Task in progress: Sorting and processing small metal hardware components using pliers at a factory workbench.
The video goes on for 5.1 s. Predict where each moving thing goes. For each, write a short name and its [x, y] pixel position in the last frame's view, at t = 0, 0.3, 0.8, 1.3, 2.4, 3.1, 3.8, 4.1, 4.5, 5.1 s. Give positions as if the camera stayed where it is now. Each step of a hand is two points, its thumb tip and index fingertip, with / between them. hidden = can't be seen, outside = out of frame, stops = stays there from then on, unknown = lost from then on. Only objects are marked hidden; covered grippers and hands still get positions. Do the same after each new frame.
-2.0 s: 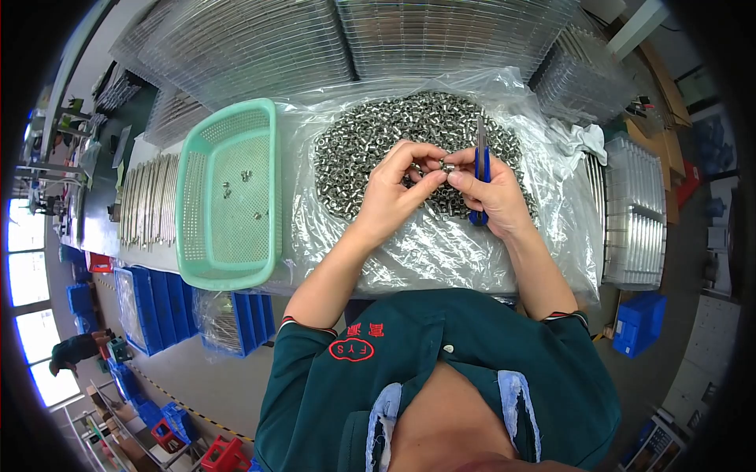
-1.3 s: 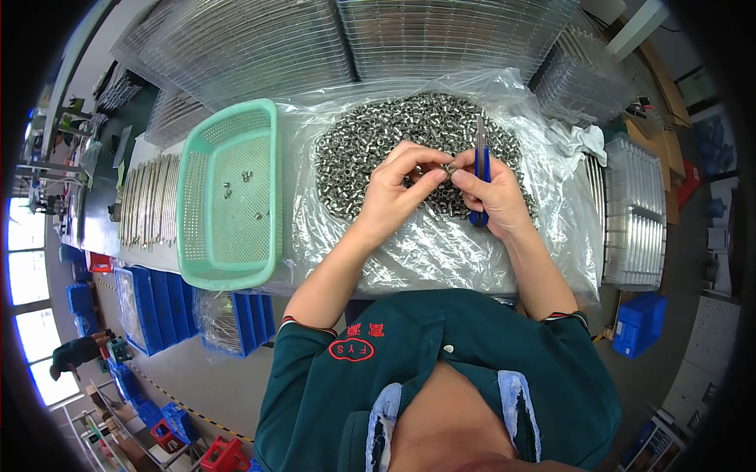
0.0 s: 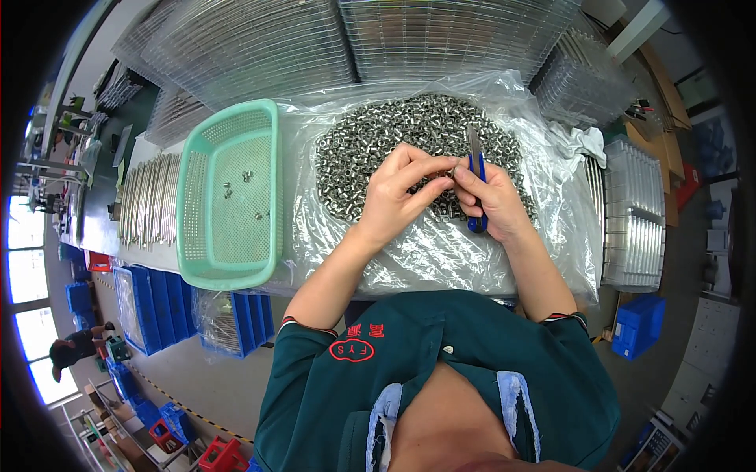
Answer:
small metal sleeve: [454, 171] [450, 170] [451, 172] [450, 172] [449, 170] [225, 190] [233, 143] stops
left hand: [447, 182]/[450, 160] [445, 179]/[448, 159] [444, 179]/[449, 160] [444, 178]/[453, 158] [446, 179]/[449, 155] [231, 192]/[195, 181] [383, 144]/[383, 135] [396, 147]/[395, 141] [446, 180]/[449, 162] [443, 180]/[443, 164]
right hand: [457, 169]/[451, 175] [457, 168]/[452, 174] [456, 172]/[451, 176] [456, 175]/[452, 177] [458, 170]/[441, 171] [477, 144]/[453, 142] [460, 158]/[439, 158] [456, 163]/[438, 161] [460, 165]/[449, 171] [457, 168]/[449, 173]

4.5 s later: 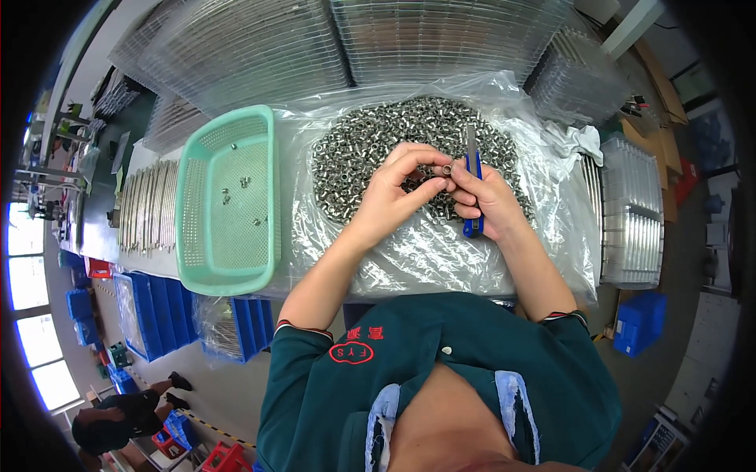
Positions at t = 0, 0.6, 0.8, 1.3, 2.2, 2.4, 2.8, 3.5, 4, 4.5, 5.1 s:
right hand: [455, 166]/[445, 173] [452, 171]/[445, 175] [447, 172]/[440, 175] [452, 171]/[440, 180] [453, 170]/[451, 178] [452, 169]/[447, 173] [451, 169]/[445, 178] [451, 173]/[443, 171] [449, 181]/[443, 169] [448, 179]/[440, 172] [451, 172]/[446, 173]

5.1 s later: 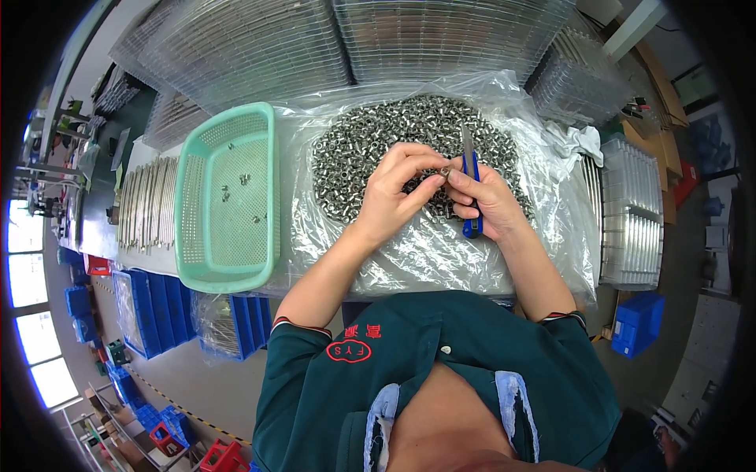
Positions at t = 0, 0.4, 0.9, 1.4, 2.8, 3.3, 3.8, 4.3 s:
blue utility knife: [471, 178] [472, 178] [471, 179] [478, 170] [474, 177] [470, 162] [468, 168] [479, 158]
small metal sleeve: [445, 171] [446, 173] [440, 168] hidden [265, 138] [265, 138] hidden hidden
small metal sleeve: hidden hidden hidden hidden [450, 167] [426, 151] stops
left hand: [439, 180]/[441, 163] [441, 182]/[445, 164] [433, 175]/[437, 159] [225, 191]/[210, 184] [443, 172]/[441, 160] [421, 156]/[424, 143] [421, 157]/[423, 145] [410, 149]/[424, 143]
right hand: [452, 171]/[447, 171] [450, 175]/[449, 175] [453, 168]/[446, 173] [469, 147]/[452, 153] [462, 159]/[449, 169] [464, 166]/[464, 149] [460, 171]/[463, 155] [469, 162]/[469, 144]

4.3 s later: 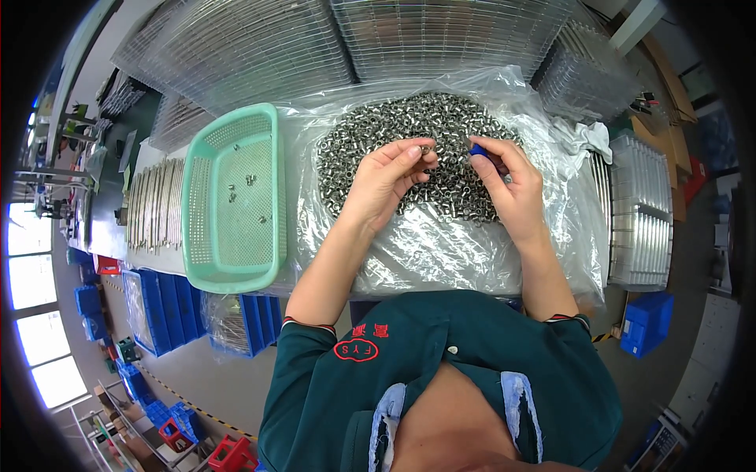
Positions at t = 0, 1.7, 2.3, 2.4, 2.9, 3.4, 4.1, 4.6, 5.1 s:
blue utility knife: [484, 156] [483, 172] [474, 168] [475, 168] [481, 162] [494, 167] [479, 179] stops
small metal sleeve: [425, 150] [440, 161] [433, 151] [433, 151] [433, 152] [428, 152] [445, 168] [447, 169] [450, 172]
left hand: [415, 147]/[430, 141] [442, 171]/[443, 156] [430, 158]/[430, 142] [429, 159]/[429, 144] [427, 157]/[433, 144] [421, 151]/[433, 140] [442, 175]/[443, 159] [445, 178]/[447, 157] [448, 182]/[444, 165]
right hand: [475, 160]/[475, 142] [470, 159]/[458, 165] [471, 170]/[467, 152] [469, 171]/[467, 153] [475, 164]/[474, 146] [489, 153]/[478, 138] [458, 170]/[450, 177] stops

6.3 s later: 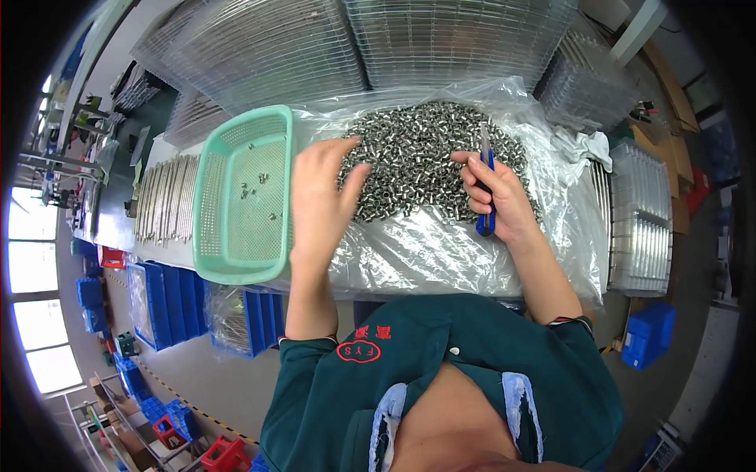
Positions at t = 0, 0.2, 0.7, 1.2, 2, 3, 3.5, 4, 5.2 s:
left hand: [356, 163]/[344, 141] [417, 146]/[412, 132] [447, 181]/[449, 169] [451, 185]/[451, 166] [449, 186]/[450, 169] [450, 187]/[446, 163] [451, 189]/[448, 169] [450, 188]/[447, 171] [431, 216]/[428, 207]
right hand: [472, 158]/[452, 159] [470, 161]/[450, 160] [461, 169]/[454, 177] [463, 170]/[458, 182] [461, 174]/[457, 184] [460, 177]/[444, 177] [462, 174]/[459, 182] [460, 174]/[455, 179] [478, 154]/[464, 157]

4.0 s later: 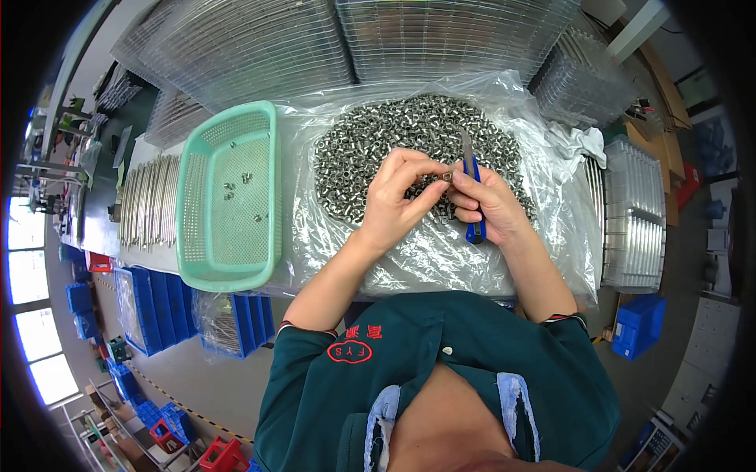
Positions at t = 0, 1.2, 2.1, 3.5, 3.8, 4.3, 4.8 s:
blue utility knife: [472, 182] [486, 172] [469, 184] [470, 183] [478, 168] [466, 176] [482, 172]
small metal sleeve: hidden hidden [445, 178] [446, 177] [424, 161] stops
left hand: [444, 185]/[441, 168] [423, 213]/[421, 204] [442, 189]/[437, 175] [441, 187]/[438, 169] [424, 170]/[422, 152] [418, 169]/[419, 155] [425, 171]/[426, 156]
right hand: [455, 171]/[449, 176] [473, 150]/[458, 153] [453, 173]/[450, 185] [455, 169]/[448, 182] [467, 165]/[459, 156] [456, 179]/[457, 162] [464, 166]/[453, 160]

